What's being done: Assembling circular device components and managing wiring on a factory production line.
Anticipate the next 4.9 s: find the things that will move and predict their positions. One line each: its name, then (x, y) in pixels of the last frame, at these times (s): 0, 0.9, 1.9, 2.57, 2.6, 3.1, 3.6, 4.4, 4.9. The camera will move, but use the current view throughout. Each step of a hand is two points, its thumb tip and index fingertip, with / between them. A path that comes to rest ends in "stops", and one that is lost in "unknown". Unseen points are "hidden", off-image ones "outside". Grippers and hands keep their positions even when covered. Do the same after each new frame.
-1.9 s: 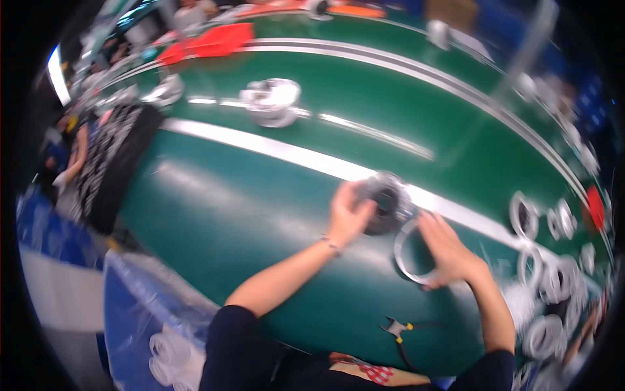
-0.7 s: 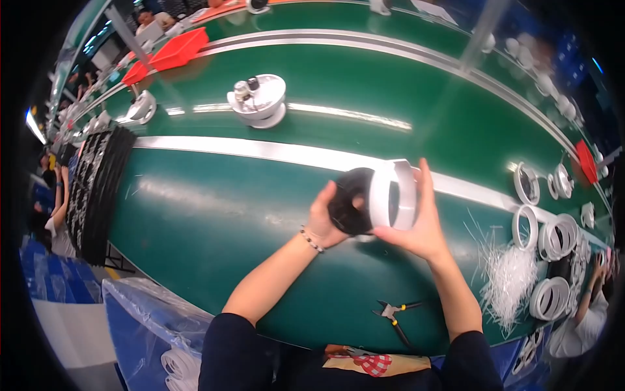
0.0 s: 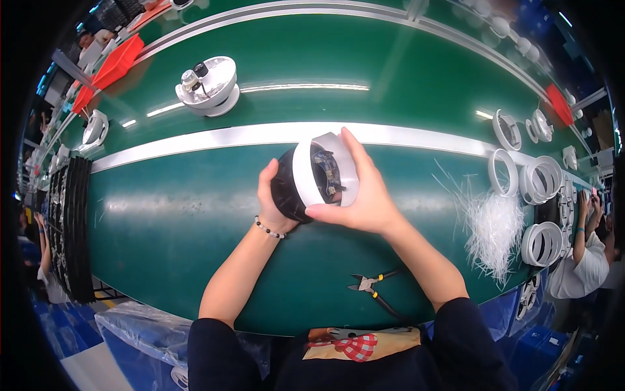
black round plate with circuit board: (305, 183) (302, 183) (373, 86) (411, 82) stops
white plastic ring: (325, 173) (300, 182) (375, 86) (411, 88) stops
black and yellow cutting pliers: (373, 287) (373, 287) (373, 287) (361, 99) (350, 91) (298, 77) (292, 76) (288, 316) (242, 271)
left hand: (270, 156)/(317, 148) (253, 155)/(311, 151) (348, 79)/(340, 74) (276, 66)/(282, 56) (275, 65)/(280, 58) (274, 60)/(271, 59) (278, 59)/(283, 56) (366, 202)/(387, 192) (93, 273)/(89, 261)
right hand: (311, 214)/(347, 134) (291, 223)/(323, 138) (355, 323)/(370, 269) (386, 136)/(379, 97) (371, 120)/(368, 86) (324, 100)/(329, 74) (326, 99)/(332, 71) (317, 341)/(322, 295) (288, 276)/(266, 245)

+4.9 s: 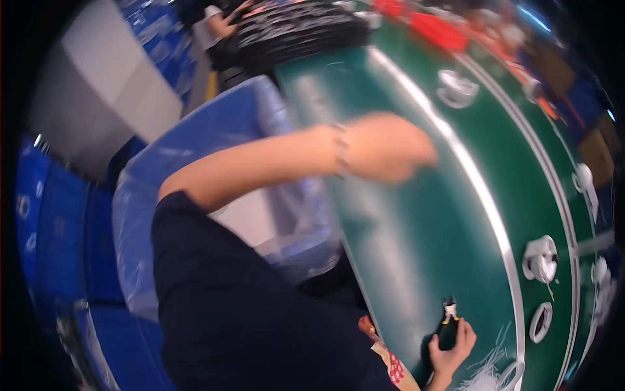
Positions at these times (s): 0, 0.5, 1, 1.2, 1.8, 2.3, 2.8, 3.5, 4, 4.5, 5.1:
black and yellow cutting pliers: (449, 319) (465, 290) (462, 279) stops
black round plate with circuit board: hidden hidden hidden hidden hidden hidden (374, 390) (374, 390) (374, 390) (374, 390) outside
left hand: (401, 165)/(420, 163) (214, 183)/(205, 175) (416, 198)/(434, 187) (430, 206)/(448, 198) (412, 192)/(429, 180) (402, 177)/(420, 162) (414, 364)/(448, 380) (420, 386)/outside (421, 387)/outside (417, 387)/outside (410, 390)/outside
right hand: (440, 340)/(464, 319) (458, 313)/(479, 291) (421, 327)/(447, 320) (413, 327)/(437, 321) (409, 344)/(425, 343) outside outside outside outside outside (366, 389)/(363, 388)

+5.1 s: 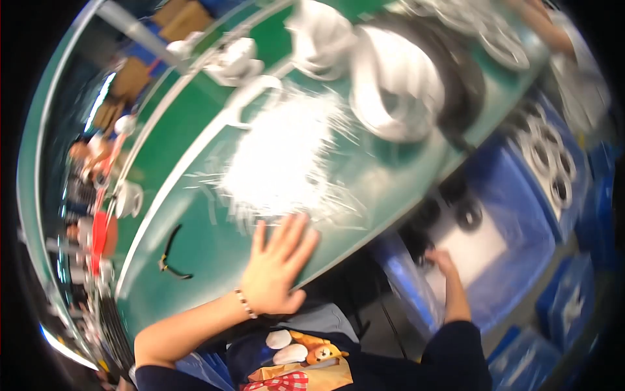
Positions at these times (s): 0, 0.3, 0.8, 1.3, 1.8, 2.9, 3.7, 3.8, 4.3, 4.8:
black and yellow cutting pliers: (169, 262) (169, 262) (169, 262) (169, 262) (169, 262) (169, 262) (166, 270) (142, 239) (134, 156) (137, 154)
black round plate with circuit board: (418, 246) (419, 243) (472, 236) (144, 264) (113, 298) (138, 323) stops
black round plate with circuit board: (471, 248) (472, 247) (474, 244) (182, 268) (129, 295) (137, 299) stops
black round plate with circuit board: (440, 254) (451, 256) (471, 259) (152, 306) (145, 286) (151, 317) hidden hidden hidden hidden
left hand: (298, 289)/(315, 230) (301, 287)/(317, 231) (316, 276)/(325, 226) (145, 294)/(107, 237) (119, 292)/(126, 295) (118, 274)/(111, 268) (146, 179)/(148, 179) (144, 180)/(147, 179) (143, 177)/(146, 176) (144, 173)/(148, 171)
right hand: (429, 252)/(431, 254) (424, 249)/(425, 251) (482, 244)/(487, 252) (215, 307)/(221, 280) (140, 275)/(147, 276) (157, 322)/(143, 312) (180, 257)/(170, 251) (154, 219)/(143, 216) (141, 135)/(135, 138) (145, 133)/(139, 137)

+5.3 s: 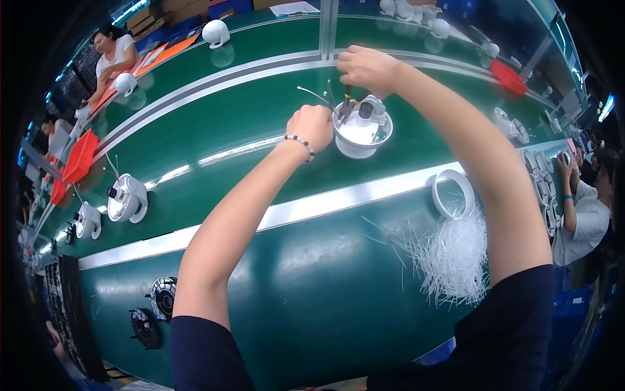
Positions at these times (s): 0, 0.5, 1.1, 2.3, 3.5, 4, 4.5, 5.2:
black and yellow cutting pliers: (349, 101) (354, 67) (129, 146) (126, 163) (87, 160) (87, 185) (96, 186) (97, 190)
left hand: (325, 122)/(326, 124) (377, 200)/(391, 174) (109, 205)/(108, 196) (126, 173)/(125, 172) (74, 210)/(72, 202) (93, 197)/(93, 196) (94, 190)/(95, 191) (66, 187)/(68, 186)
right hand: (371, 87)/(359, 82) (386, 60)/(364, 44) (157, 109)/(139, 115) (145, 147)/(141, 138) (103, 145)/(99, 135) (101, 175)/(100, 162) (106, 187)/(106, 172) (120, 199)/(123, 182)

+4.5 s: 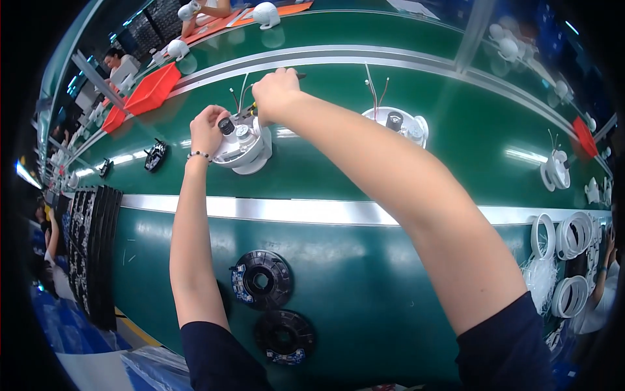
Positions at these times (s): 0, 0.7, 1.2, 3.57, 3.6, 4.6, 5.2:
black and yellow cutting pliers: (254, 108) (400, 129) (413, 345) (330, 369) stops
black round plate with circuit board: (262, 281) (262, 281) (262, 281) (262, 281) (262, 281) (261, 258) (270, 283)
white plastic ring: (543, 236) (543, 236) (543, 236) (399, 245) (389, 246) (349, 236) (302, 250)
left hand: (226, 113)/(225, 114) (197, 84)/(200, 84) (476, 289)/(492, 275) (181, 288)/(172, 276) (183, 276)/(173, 264) (256, 266)/(249, 248) (288, 308)/(267, 263)
right hand: (269, 116)/(271, 97) (388, 155)/(396, 133) (396, 343)/(415, 319) (383, 319)/(407, 310) (378, 319)/(401, 308) (346, 277)/(351, 225) (280, 321)/(324, 230)

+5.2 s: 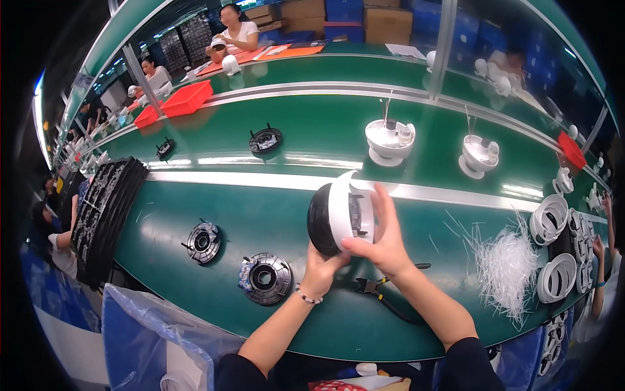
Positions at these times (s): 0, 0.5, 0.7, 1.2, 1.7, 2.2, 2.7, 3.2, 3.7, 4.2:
black round plate with circuit board: (334, 219) (333, 237) (334, 238) (337, 240) (342, 245) (341, 248) (293, 163) (303, 137) stops
white plastic ring: (352, 211) (342, 233) (341, 234) (341, 238) (344, 244) (341, 250) (295, 159) (303, 136) stops
white plastic ring: hidden hidden hidden hidden hidden hidden (551, 204) (551, 204) (547, 212) (427, 201)
black round plate with circuit board: (266, 141) (266, 141) (266, 141) (266, 141) (266, 141) (266, 141) (266, 141) (266, 141) (361, 139) (352, 142)
left hand: (340, 255)/(324, 216) (294, 220)/(333, 209) (294, 219)/(333, 209) (295, 220)/(334, 211) (295, 221)/(345, 217) (305, 235)/(344, 219) (257, 154)/(284, 149) (233, 144)/(232, 137) (320, 149)/(315, 134) (324, 173)/(312, 151)
right hand: (345, 245)/(375, 182) (330, 275)/(366, 197) (330, 276)/(363, 201) (339, 281)/(355, 201) (349, 284)/(355, 204) (348, 289)/(355, 209) (377, 309)/(384, 241) (445, 284)/(462, 248) (561, 213)/(563, 216) (443, 194)/(437, 185)

